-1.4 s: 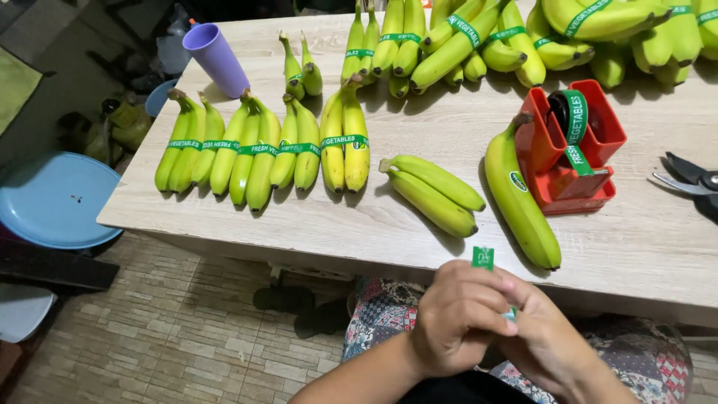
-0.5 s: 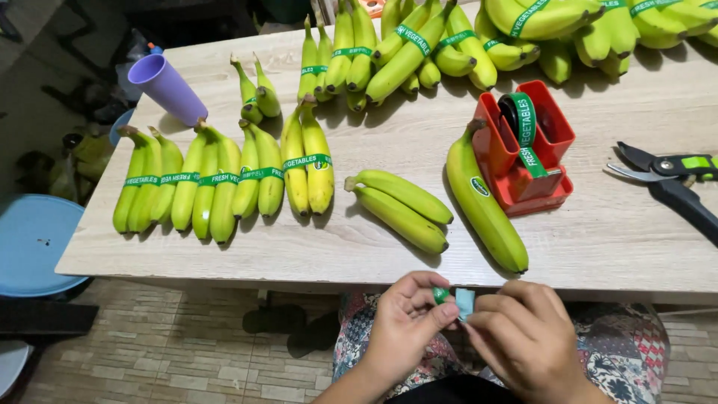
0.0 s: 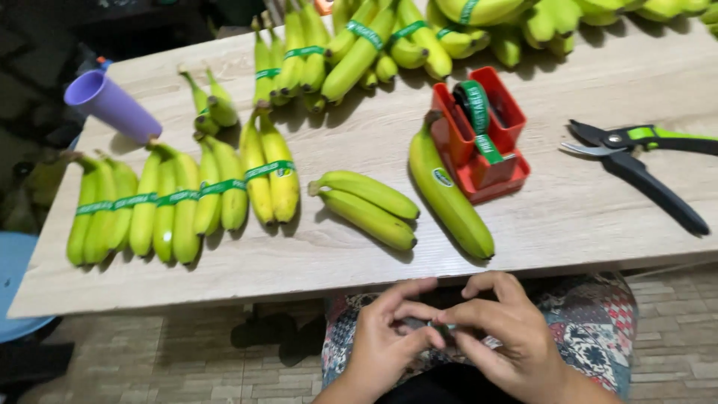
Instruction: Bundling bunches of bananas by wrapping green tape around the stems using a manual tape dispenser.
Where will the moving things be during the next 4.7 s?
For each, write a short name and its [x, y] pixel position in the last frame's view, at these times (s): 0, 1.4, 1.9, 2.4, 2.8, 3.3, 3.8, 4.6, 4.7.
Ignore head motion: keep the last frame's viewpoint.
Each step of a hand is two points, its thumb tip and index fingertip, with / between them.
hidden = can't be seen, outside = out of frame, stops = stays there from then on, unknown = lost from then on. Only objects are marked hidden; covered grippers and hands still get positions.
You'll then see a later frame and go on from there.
short green banana: [368, 221] [362, 234] [369, 243] [434, 337] [358, 266] [357, 181] [429, 229] [424, 228] [422, 236]
curved green banana: [374, 192] [373, 203] [374, 210] [476, 312] [553, 310] [582, 175] [588, 177] stops
long green banana with sticker: [444, 191] [444, 191] [444, 191] [444, 191] [444, 191] [444, 191] [431, 203] [436, 203] [433, 208]
left hand: [445, 334]/[433, 282] [363, 207]/[334, 193] [351, 200]/[338, 178] [470, 276]/[456, 241] [393, 213]/[388, 197] [355, 133]/[343, 134] [404, 194]/[391, 178] [417, 211]/[382, 177] [421, 232]/[395, 180]

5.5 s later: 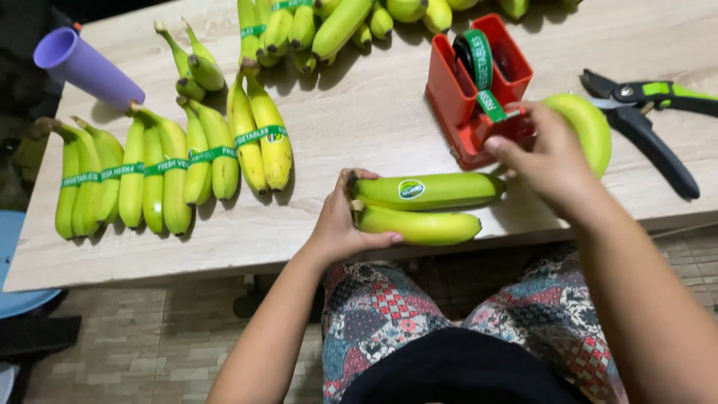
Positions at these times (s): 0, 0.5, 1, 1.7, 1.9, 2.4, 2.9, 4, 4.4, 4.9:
short green banana: [420, 227] [465, 208] [457, 195] [474, 181] [476, 182] [504, 198] [509, 199] [494, 201] [499, 211] [510, 212]
long green banana with sticker: [426, 191] [471, 171] [477, 161] [481, 148] [488, 147] [516, 159] [525, 154] [517, 155] [520, 168] [511, 176]
red tape dispenser: [478, 92] [464, 83] stops
long strip of green printed tape: hidden hidden hidden [468, 73] [507, 134] [510, 207] [483, 177] [483, 169] [488, 175] [496, 176]
left hand: [398, 238]/[372, 178] [446, 218]/[414, 164] [454, 216]/[421, 147] [467, 200]/[427, 143] [465, 201]/[425, 145] [485, 218]/[453, 157] [495, 218]/[451, 159] [493, 222]/[449, 160] [493, 231]/[449, 164] [501, 235]/[457, 175]
right hand: [490, 144]/[502, 111] [493, 106]/[525, 83] [501, 201]/[491, 192] [473, 73]/[471, 85] [552, 193]/[550, 219] [558, 346]/[564, 364] [492, 269]/[501, 291] [559, 146]/[506, 154] [605, 124]/[510, 134] [522, 130]/[518, 128]

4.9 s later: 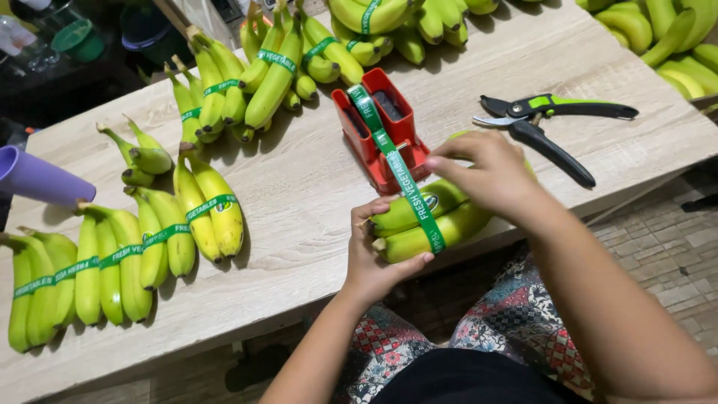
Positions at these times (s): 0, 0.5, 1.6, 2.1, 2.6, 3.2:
short green banana: [435, 233] [426, 235] [493, 302] [352, 253] [52, 268] hidden
long green banana with sticker: [432, 201] [422, 204] [515, 279] [372, 225] [86, 252] [87, 257]
long strip of green printed tape: [416, 204] [417, 205] [513, 283] [369, 232] [85, 244] [86, 253]
left hand: [433, 256]/[384, 211] [431, 253]/[387, 209] [457, 314]/[477, 318] [328, 259]/[325, 227] [71, 247]/[74, 222] [100, 251]/[73, 230]
right hand: [427, 162]/[427, 160] [394, 162]/[398, 163] [477, 257]/[443, 216] [415, 240]/[392, 205] [422, 234]/[419, 202] [587, 191]/[574, 159]

